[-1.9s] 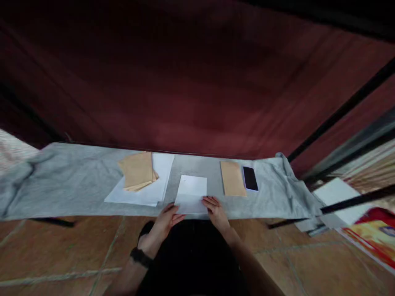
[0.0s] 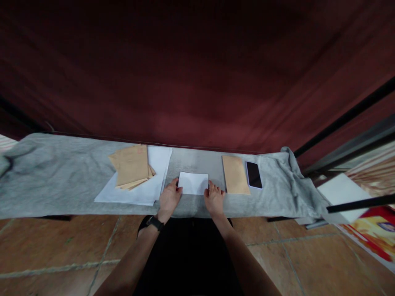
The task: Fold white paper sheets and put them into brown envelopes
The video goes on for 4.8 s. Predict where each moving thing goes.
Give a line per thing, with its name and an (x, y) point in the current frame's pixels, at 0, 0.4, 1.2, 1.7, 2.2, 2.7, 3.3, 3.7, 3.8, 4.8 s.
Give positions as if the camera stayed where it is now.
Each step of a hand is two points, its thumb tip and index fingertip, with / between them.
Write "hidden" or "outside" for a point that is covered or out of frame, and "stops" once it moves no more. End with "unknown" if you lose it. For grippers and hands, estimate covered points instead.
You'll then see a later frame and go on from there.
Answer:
left hand: (179, 188)/(178, 181) (183, 188)/(185, 180) (194, 191)/(197, 180) (187, 188)/(183, 177) (179, 189)/(176, 177) (202, 207)/(202, 192) (199, 206)/(200, 191) (190, 202)/(188, 187) (189, 202)/(185, 187) (202, 190)/(201, 177)
right hand: (208, 190)/(209, 182) (208, 190)/(209, 183) (195, 185)/(194, 177) (197, 188)/(201, 177) (205, 189)/(208, 179) (206, 190)/(208, 179) (200, 201)/(202, 189) (202, 202)/(204, 189) stops

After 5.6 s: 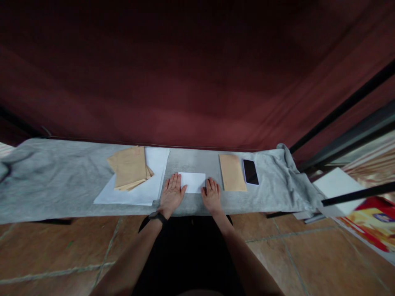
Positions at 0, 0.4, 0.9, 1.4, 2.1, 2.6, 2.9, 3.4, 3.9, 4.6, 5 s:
folded white paper sheet: (191, 183) (191, 183) (192, 183) (191, 172) (193, 183) stops
left hand: (185, 187)/(180, 175) (185, 187)/(180, 175) (185, 187)/(180, 176) (168, 175)/(169, 171) (179, 190)/(175, 176) (196, 199)/(197, 188) (195, 203)/(195, 192) (190, 202)/(193, 192) (176, 203)/(188, 197) (184, 196)/(182, 184) (196, 190)/(195, 179)
right hand: (204, 189)/(207, 181) (205, 186)/(206, 179) (203, 186)/(203, 182) (204, 179)/(205, 181) (208, 190)/(210, 195) (195, 190)/(192, 185) (189, 187)/(186, 182) (193, 184)/(193, 174) (199, 187)/(200, 176) (198, 191)/(199, 180) (202, 192)/(205, 181)

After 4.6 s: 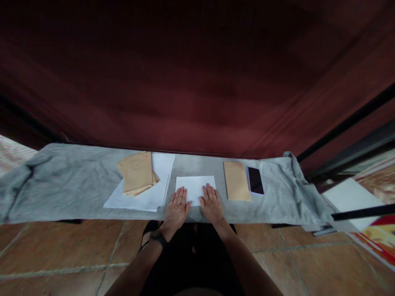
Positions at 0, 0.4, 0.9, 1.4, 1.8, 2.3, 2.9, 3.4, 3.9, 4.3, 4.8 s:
left hand: (188, 203)/(186, 191) (200, 198)/(199, 186) (197, 193)/(197, 182) (194, 190)/(195, 180) (192, 188)/(191, 178) (191, 190)/(184, 179) (196, 205)/(195, 191) (195, 205)/(194, 192) (199, 207)/(202, 196) (199, 217)/(202, 205) (197, 222)/(202, 208)
right hand: (202, 199)/(203, 187) (206, 199)/(209, 188) (206, 198)/(209, 187) (197, 188)/(196, 180) (201, 187)/(204, 178) (206, 190)/(212, 180) (218, 197)/(217, 189) (218, 200)/(216, 199) (219, 202)/(217, 197) (198, 200)/(194, 195) (196, 190)/(194, 181)

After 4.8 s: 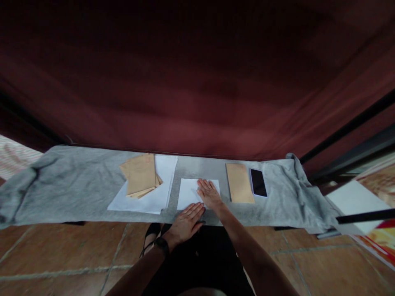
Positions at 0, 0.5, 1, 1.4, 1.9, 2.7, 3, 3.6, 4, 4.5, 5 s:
left hand: (201, 224)/(206, 210) (198, 222)/(204, 211) (198, 211)/(193, 195) (194, 205)/(188, 191) (204, 197)/(202, 185) (200, 194)/(198, 183) (200, 194)/(200, 184) (197, 191)/(193, 181) (197, 193)/(194, 183) (203, 207)/(204, 195) (201, 219)/(203, 208)
right hand: (199, 192)/(197, 183) (202, 214)/(198, 203) (204, 213)/(207, 199) (206, 214)/(211, 200) (207, 213)/(212, 199) (207, 214)/(212, 200) (206, 203)/(207, 194) (206, 191)/(209, 182) (208, 192)/(213, 182) (208, 192)/(213, 183) (197, 197)/(196, 188)

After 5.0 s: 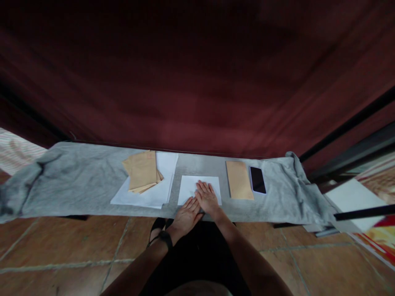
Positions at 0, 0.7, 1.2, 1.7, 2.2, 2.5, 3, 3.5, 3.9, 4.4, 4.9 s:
left hand: (201, 214)/(203, 203) (200, 217)/(203, 205) (192, 219)/(193, 204) (208, 211)/(207, 197) (207, 195)/(205, 183) (205, 194)/(203, 182) (200, 191)/(201, 181) (193, 187)/(190, 178) (188, 190)/(184, 179) (198, 212)/(200, 198) (188, 212)/(184, 198)
right hand: (197, 193)/(196, 185) (203, 204)/(200, 194) (210, 212)/(213, 199) (212, 213)/(216, 200) (212, 213)/(216, 200) (211, 204)/(213, 194) (204, 190)/(204, 181) (208, 190)/(213, 181) (215, 193)/(220, 184) (204, 214)/(207, 201) (215, 218)/(219, 204)

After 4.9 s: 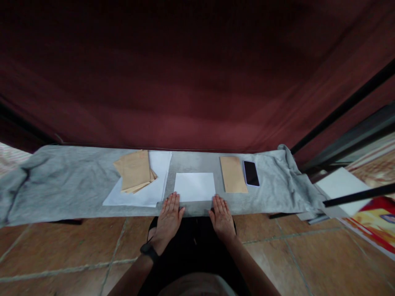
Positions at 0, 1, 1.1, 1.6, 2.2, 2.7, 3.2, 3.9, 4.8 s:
left hand: (183, 209)/(179, 195) (202, 185)/(200, 176) (200, 184)/(198, 175) (192, 185)/(191, 176) (190, 185)/(187, 176) (181, 193)/(179, 183) (179, 189)/(178, 185) (174, 187)/(176, 189) (186, 197)/(185, 190)
right hand: (210, 213)/(213, 199) (203, 208)/(206, 196) (204, 208)/(206, 196) (198, 191)/(200, 181) (203, 184)/(208, 175) (210, 192)/(214, 182) (201, 206)/(202, 194) (205, 193)/(198, 183) (211, 189)/(209, 187)

